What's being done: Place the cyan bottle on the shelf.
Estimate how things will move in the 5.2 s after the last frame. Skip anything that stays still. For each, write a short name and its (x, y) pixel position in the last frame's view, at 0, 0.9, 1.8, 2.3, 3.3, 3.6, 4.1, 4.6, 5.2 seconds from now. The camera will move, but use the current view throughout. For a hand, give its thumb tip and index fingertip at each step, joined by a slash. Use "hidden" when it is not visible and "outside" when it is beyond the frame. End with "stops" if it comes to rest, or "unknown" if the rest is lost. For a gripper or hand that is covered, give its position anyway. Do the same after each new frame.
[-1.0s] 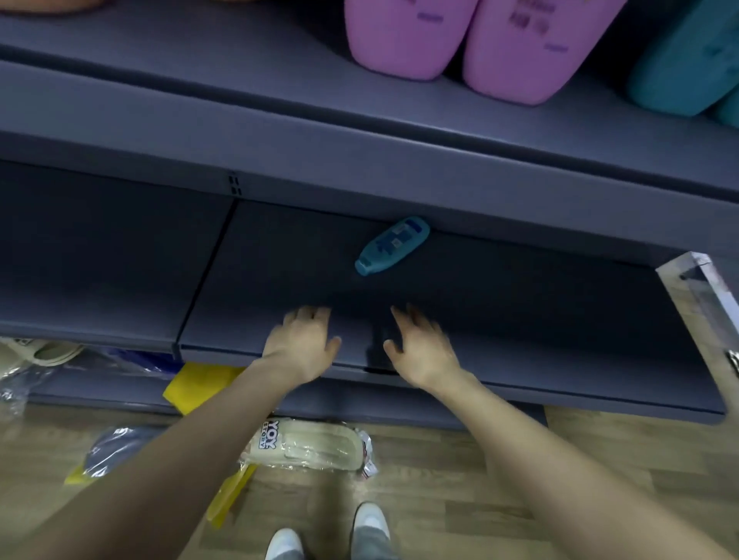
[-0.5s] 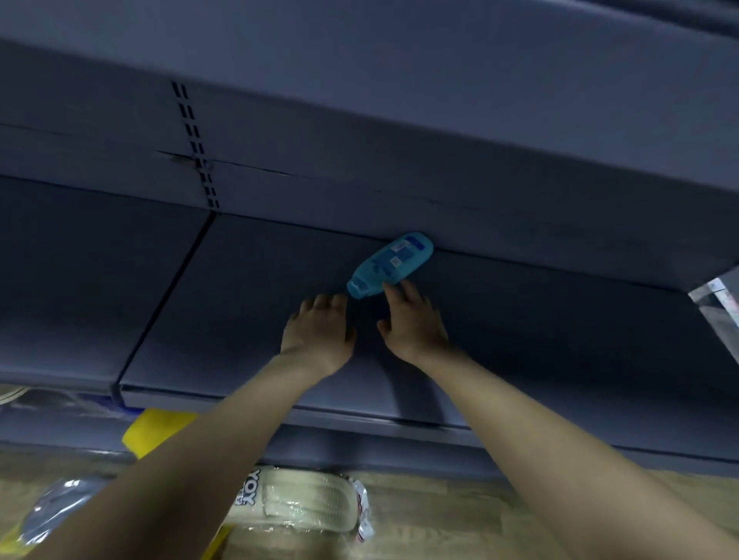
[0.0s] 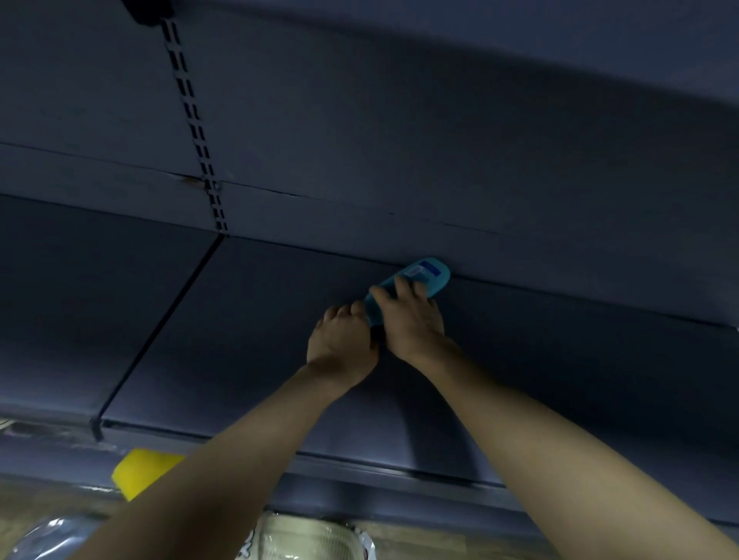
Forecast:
cyan shampoo bottle: (406, 288) (398, 303) hidden hidden hidden hidden hidden hidden hidden
left hand: (370, 329)/(359, 303) (351, 366)/(354, 322) (204, 490)/(246, 332) unknown
right hand: (385, 321)/(373, 277) (407, 372)/(388, 317) (328, 558)/(296, 353) unknown

